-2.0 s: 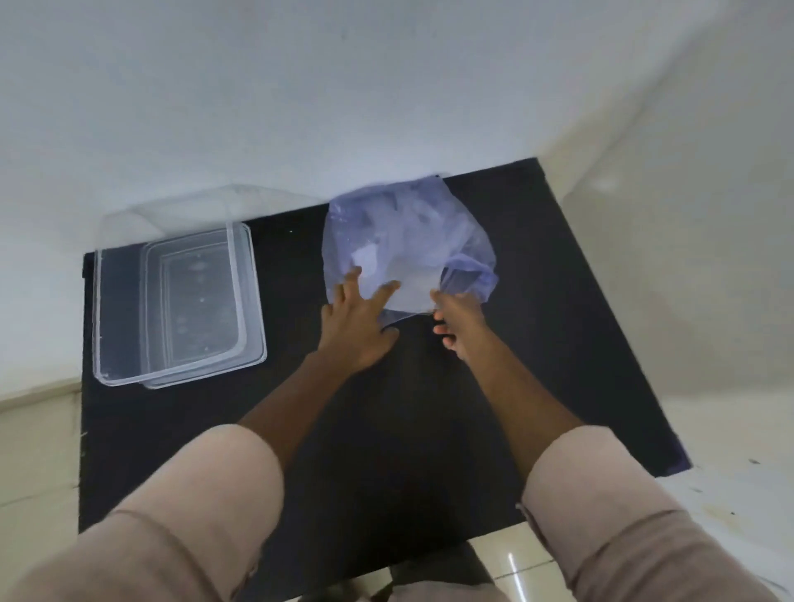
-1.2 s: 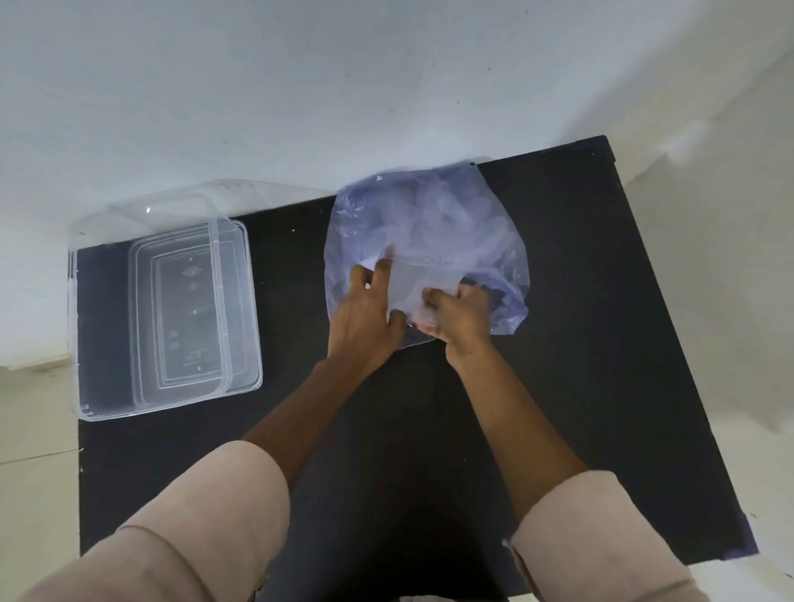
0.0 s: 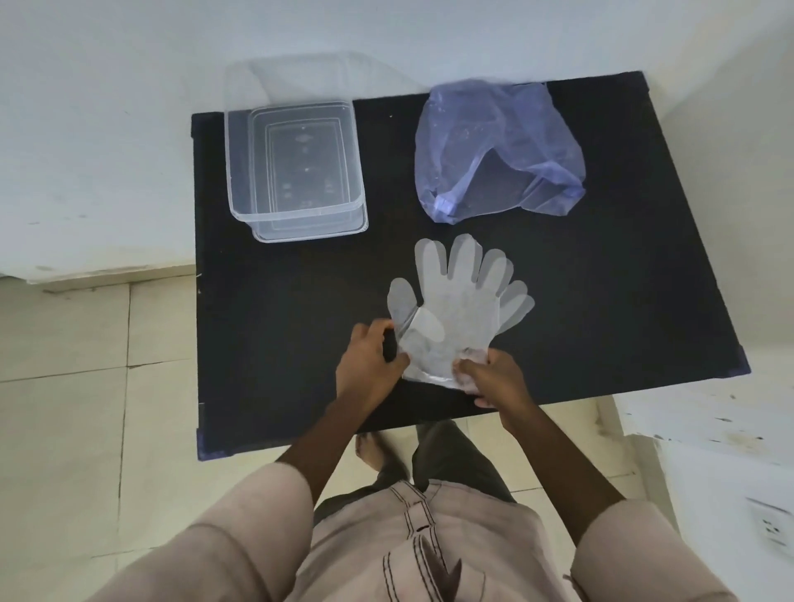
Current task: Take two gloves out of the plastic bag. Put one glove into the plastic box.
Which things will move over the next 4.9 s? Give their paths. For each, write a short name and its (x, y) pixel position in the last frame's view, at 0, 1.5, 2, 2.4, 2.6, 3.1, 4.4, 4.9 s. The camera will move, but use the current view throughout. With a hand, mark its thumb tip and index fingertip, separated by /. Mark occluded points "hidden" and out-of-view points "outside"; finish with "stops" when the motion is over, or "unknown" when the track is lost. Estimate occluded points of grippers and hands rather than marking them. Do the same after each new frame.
clear plastic glove: (462, 310) (472, 293) (471, 291) (479, 290) (495, 265) (533, 210) (466, 273) (479, 250)
left hand: (409, 353)/(394, 326) (464, 401)/(449, 347) (462, 404)/(446, 351) (467, 406)/(448, 349) (469, 407)/(449, 348) (468, 409)/(451, 348) (427, 170)/(430, 176) (416, 104)/(420, 129)
right hand: (456, 358)/(468, 356) (475, 322)/(478, 324) (479, 320)/(483, 318) (495, 284)/(497, 283) (522, 245)/(519, 251) (561, 183)/(567, 182) (525, 177)/(514, 180) (539, 108)/(518, 111)

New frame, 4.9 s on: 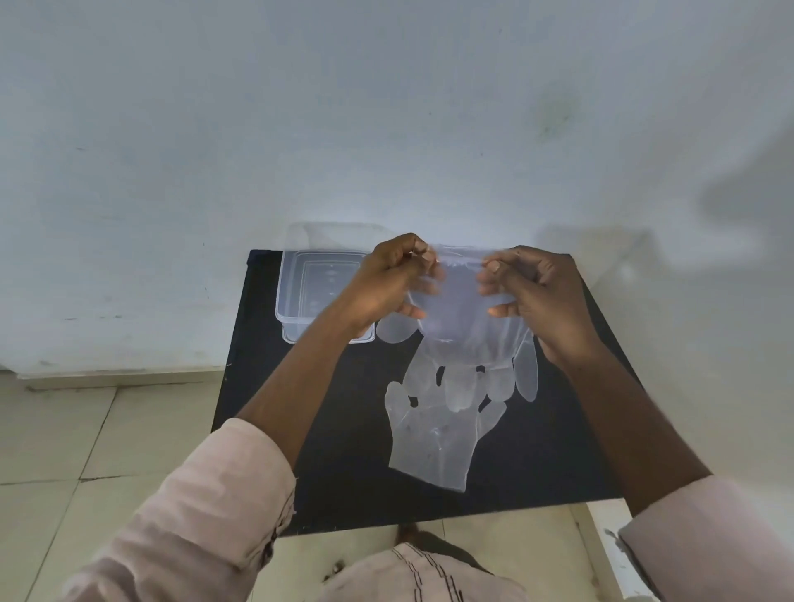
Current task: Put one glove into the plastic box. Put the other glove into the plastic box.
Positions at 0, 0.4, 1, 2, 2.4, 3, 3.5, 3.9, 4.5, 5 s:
clear plastic glove: (466, 325) (456, 286) (358, 223) (327, 161) (330, 245) (328, 281) (328, 282) (333, 296) stops
left hand: (431, 253)/(433, 265) (416, 228)/(419, 239) (325, 184)/(336, 191) (296, 159)/(309, 169) (310, 272)/(312, 281) (317, 304)/(310, 315) (318, 297)/(318, 296) (347, 256)/(353, 252) (418, 351)/(424, 350) (410, 439)/(417, 436)
right hand: (495, 260)/(484, 261) (477, 234)/(466, 238) (390, 179)/(376, 187) (363, 165)/(350, 171) (348, 270)/(346, 279) (346, 313)/(351, 312) (348, 304)/(344, 298) (367, 257)/(366, 252) (438, 349)/(433, 347) (464, 451)/(476, 472)

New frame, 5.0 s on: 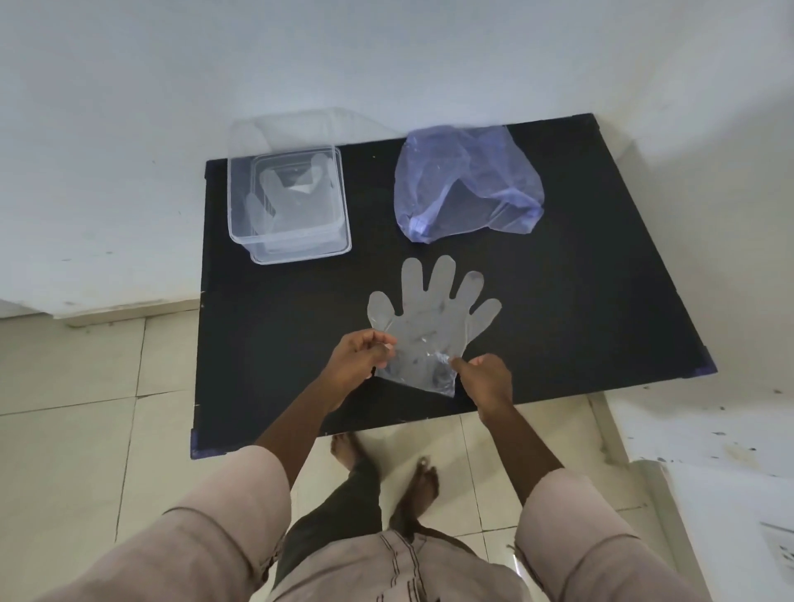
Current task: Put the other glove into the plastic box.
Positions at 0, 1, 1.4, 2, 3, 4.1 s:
clear plastic glove: (428, 329) (431, 320) (436, 314) (424, 270) (322, 186) (299, 136)
left hand: (387, 350)/(395, 346) (396, 344)/(397, 337) (401, 333)/(400, 330) (383, 239)/(383, 244) (243, 73)/(264, 93) (242, 138)/(256, 148)
right hand: (449, 356)/(461, 377) (445, 344)/(459, 342) (454, 346)/(466, 322) (459, 233)/(452, 235) (321, 78)/(312, 87) (301, 135)/(300, 141)

